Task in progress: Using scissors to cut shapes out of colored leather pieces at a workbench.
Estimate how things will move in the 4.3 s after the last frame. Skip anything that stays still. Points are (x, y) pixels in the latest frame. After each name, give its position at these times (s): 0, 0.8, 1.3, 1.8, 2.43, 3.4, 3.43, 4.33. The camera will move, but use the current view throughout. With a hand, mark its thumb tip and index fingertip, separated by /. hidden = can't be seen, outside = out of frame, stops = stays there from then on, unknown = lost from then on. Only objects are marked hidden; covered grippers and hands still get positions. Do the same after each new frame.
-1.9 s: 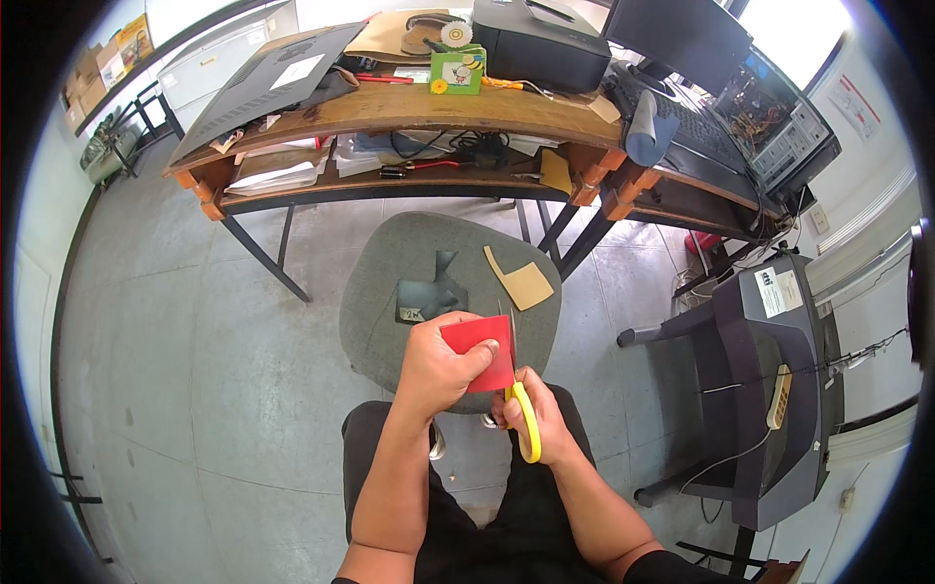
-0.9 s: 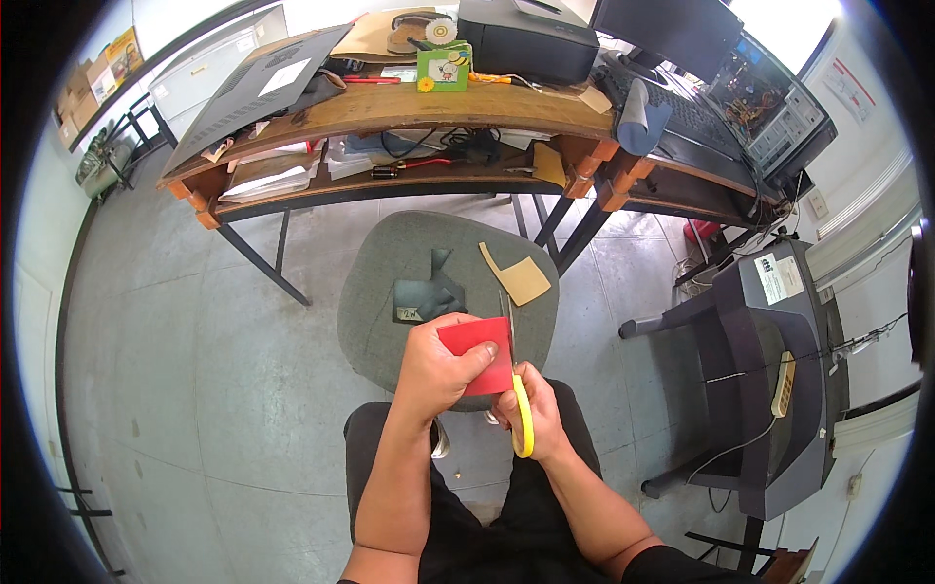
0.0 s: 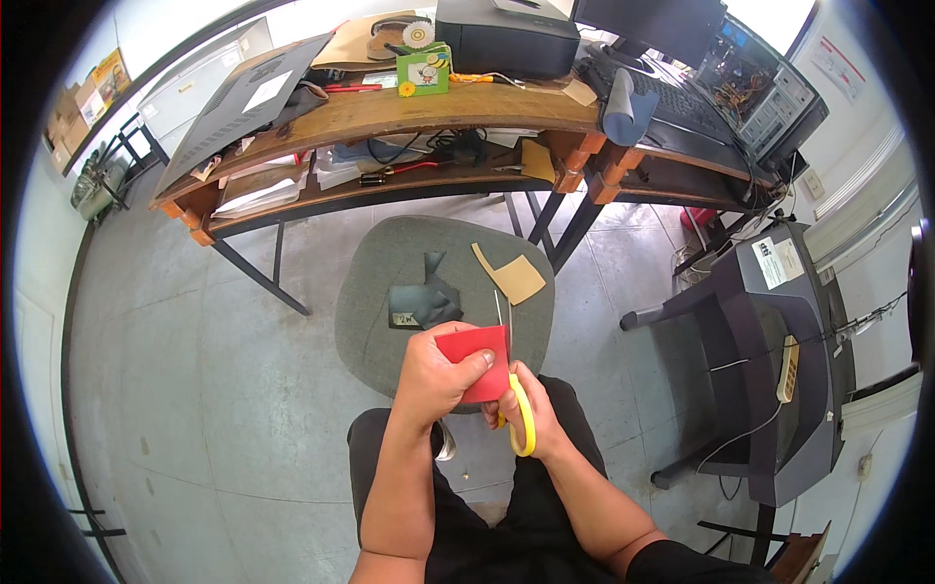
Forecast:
red leather square: (476, 362) (477, 361) (458, 345) (463, 349) (471, 349) (471, 354) (472, 354) (465, 346)
left hand: (489, 353)/(485, 344) (490, 357)/(487, 348) (461, 329)/(461, 323) (468, 334)/(466, 330) (476, 337)/(474, 334) (478, 342)/(474, 338) (478, 342)/(475, 338) (468, 332)/(469, 330)
right hand: (500, 391)/(496, 388) (500, 389)/(498, 388) (490, 387)/(494, 381) (490, 395)/(488, 387) (493, 390)/(496, 390) (494, 393)/(494, 394) (494, 393)/(494, 394) (494, 368)/(493, 375)

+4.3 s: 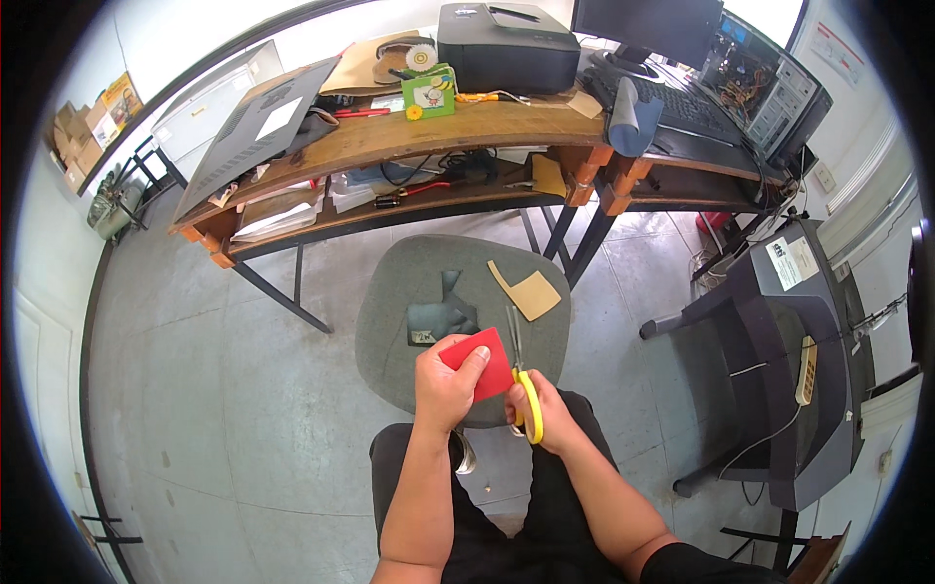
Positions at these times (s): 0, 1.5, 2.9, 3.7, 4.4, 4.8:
red leather square: (479, 364) (439, 356) (489, 323) (485, 321) (482, 318) (481, 306)
yellow-handled scissors: (522, 375) (486, 387) (479, 375) stops
tan leather piece with a narrow tail: (532, 295) (532, 295) (481, 313) (479, 309) (479, 307) (477, 293)
left hand: (482, 350)/(483, 348) (429, 334)/(436, 341) (474, 327)/(473, 321) (474, 322)/(476, 314) (480, 327)/(478, 312) (457, 316)/(462, 314)
right hand: (508, 384)/(508, 391) (462, 368)/(460, 372) (499, 327)/(505, 316) (504, 305)/(502, 312) (502, 302)/(499, 310) (500, 293)/(496, 303)

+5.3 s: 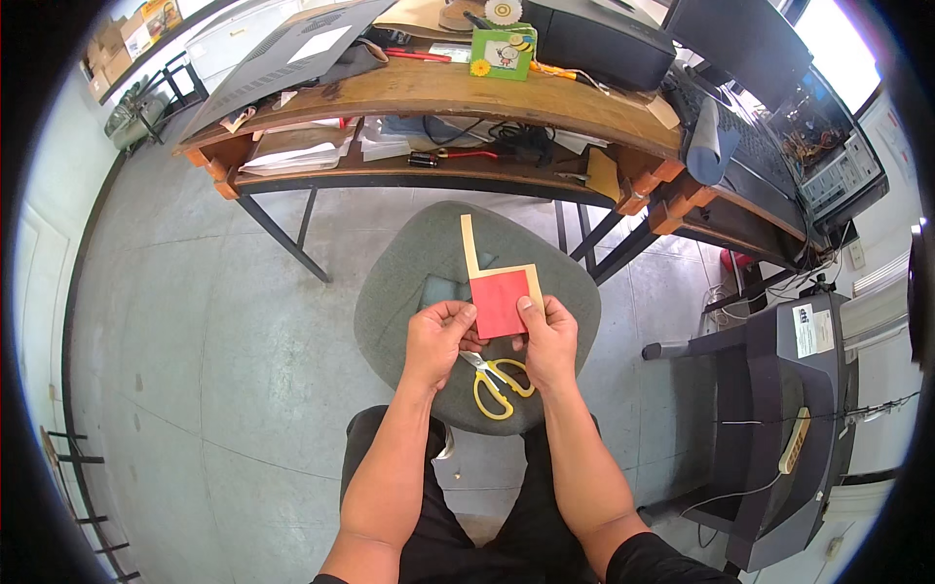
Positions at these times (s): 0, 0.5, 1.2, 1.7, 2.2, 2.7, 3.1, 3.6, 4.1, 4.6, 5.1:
red leather square: (501, 304) (499, 307) (451, 311) (434, 307) (418, 300) (446, 290) (430, 275) (436, 277) stops
yellow-handled scissors: (492, 377) (492, 377) (492, 377) (484, 372) (516, 362) (517, 318) (489, 327) (473, 333) (476, 325) stops
tan leather piece with a narrow tail: (504, 289) (500, 292) (450, 297) (432, 292) (416, 282) (448, 272) (431, 258) (438, 261) stops
left hand: (472, 307)/(476, 313) (473, 310)/(475, 311) (461, 301)/(459, 290) (441, 297)/(437, 285) (433, 289)/(428, 273) (457, 276)/(452, 266) (441, 266)/(436, 258) (444, 268)/(439, 260) (449, 271)/(445, 263) unknown
right hand: (526, 297)/(520, 307) (522, 300)/(515, 309) (508, 361)/(522, 343) (495, 397)/(514, 371) (512, 387)/(514, 370) (501, 332)/(500, 326) (473, 349)/(473, 349) (461, 349)/(463, 349) (468, 337)/(464, 345) stops

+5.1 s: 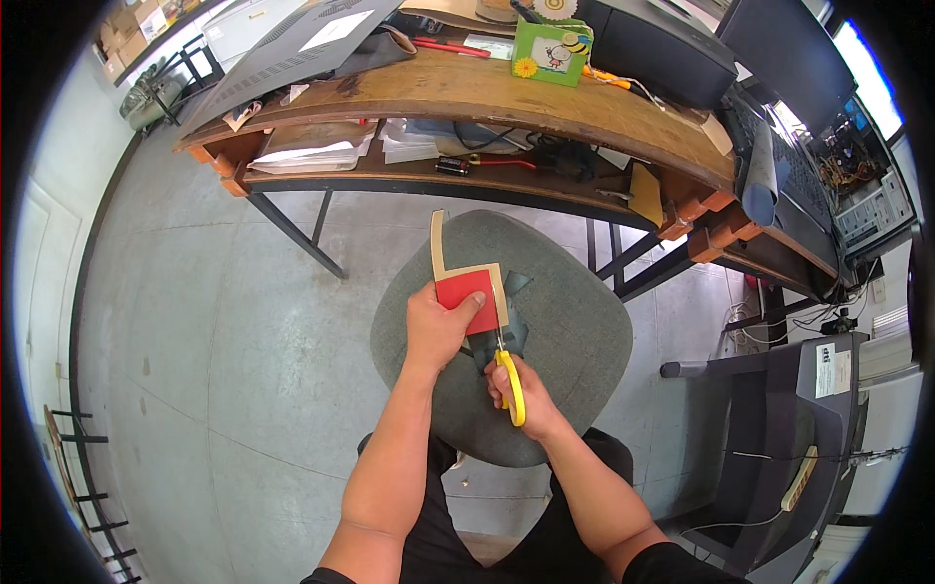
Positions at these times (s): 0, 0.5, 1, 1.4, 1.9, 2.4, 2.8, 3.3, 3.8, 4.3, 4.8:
red leather square: (467, 302) (463, 302) (460, 301) (475, 308) (474, 307) (473, 306) (488, 317) (485, 314) (489, 323) (491, 326) (493, 334)
yellow-handled scissors: (504, 359) (502, 359) (501, 358) (510, 356) (510, 354) (510, 351) (522, 351) (519, 348) (523, 350) stops
tan leather piece with a narrow tail: (470, 288) (467, 286) (464, 284) (480, 294) (479, 291) (477, 290) (491, 298) (487, 295) (492, 300) (495, 302) (498, 306)
left hand: (478, 295)/(473, 284) (474, 294)/(467, 281) (473, 292)/(467, 280) (489, 300)/(484, 289) (491, 299)/(484, 287) (488, 299)/(484, 285) (505, 309)/(499, 298) (501, 307)/(495, 294) (504, 314)/(500, 303) (507, 320)/(504, 308) (508, 329)/(504, 316)
right hand: (496, 365)/(490, 375) (490, 364)/(491, 378) (489, 363)/(494, 383) (496, 358)/(496, 375) (497, 355)/(499, 373) (496, 355)/(497, 376) (508, 351)/(504, 365) stops

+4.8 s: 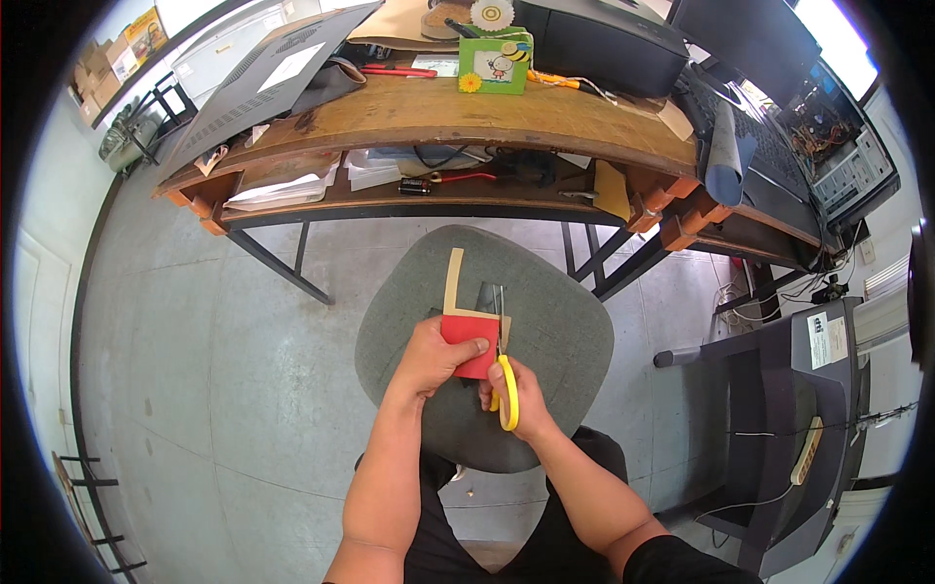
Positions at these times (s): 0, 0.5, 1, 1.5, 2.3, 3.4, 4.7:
red leather square: (469, 346) (470, 347) (467, 348) (480, 371) (492, 333) (441, 309) (449, 312)
yellow-handled scissors: (503, 361) (503, 359) (519, 353) (546, 332) (561, 328) (492, 368) (495, 362)
tan leather piece with a narrow tail: (470, 318) (470, 318) (463, 312) (485, 337) (526, 310) (472, 281) (480, 283)
left hand: (482, 340)/(478, 328) (485, 343)/(482, 330) (483, 345)/(478, 333) (488, 374)/(483, 357) (494, 328)/(494, 321) (445, 303)/(440, 296) (453, 304)/(448, 298)
right hand: (489, 363)/(484, 378) (492, 361)/(486, 377) (509, 353)/(497, 370) (513, 352)/(525, 344) (520, 335)/(536, 329) (481, 374)/(479, 386) (482, 368)/(482, 381)

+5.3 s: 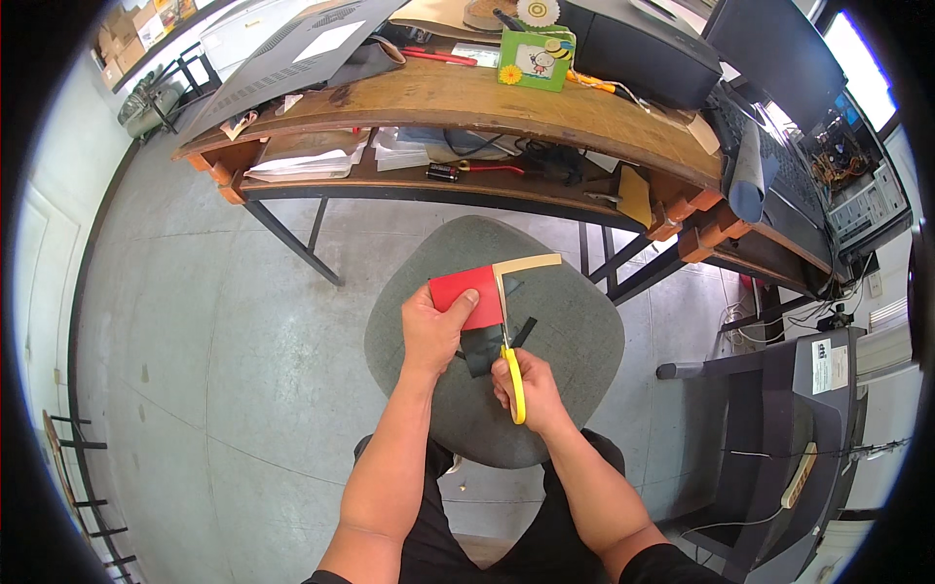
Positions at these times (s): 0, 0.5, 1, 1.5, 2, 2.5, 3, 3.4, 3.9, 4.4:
red leather square: (466, 299) (481, 309) (487, 313) (492, 317) (486, 314) (493, 322) (489, 320) (490, 321) (466, 311) (427, 291)
yellow-handled scissors: (507, 353) (517, 353) (513, 349) (526, 349) (520, 345) (526, 344) (522, 341) (523, 342) (547, 326) (572, 324)
tan leather piece with a narrow tail: (500, 272) (519, 286) (526, 291) (533, 296) (526, 290) (537, 305) (533, 300) hidden hidden hidden
left hand: (471, 294)/(467, 283) (489, 303)/(484, 297) unknown
right hand: (494, 358)/(497, 374) (508, 356)/(500, 370) (499, 353)/(501, 371) (510, 350)/(508, 366) (505, 347)/(504, 365) (509, 350)/(508, 360) (504, 349)/(504, 357) (502, 352)/(503, 359) (526, 343)/(543, 336) (564, 347)/(585, 330)

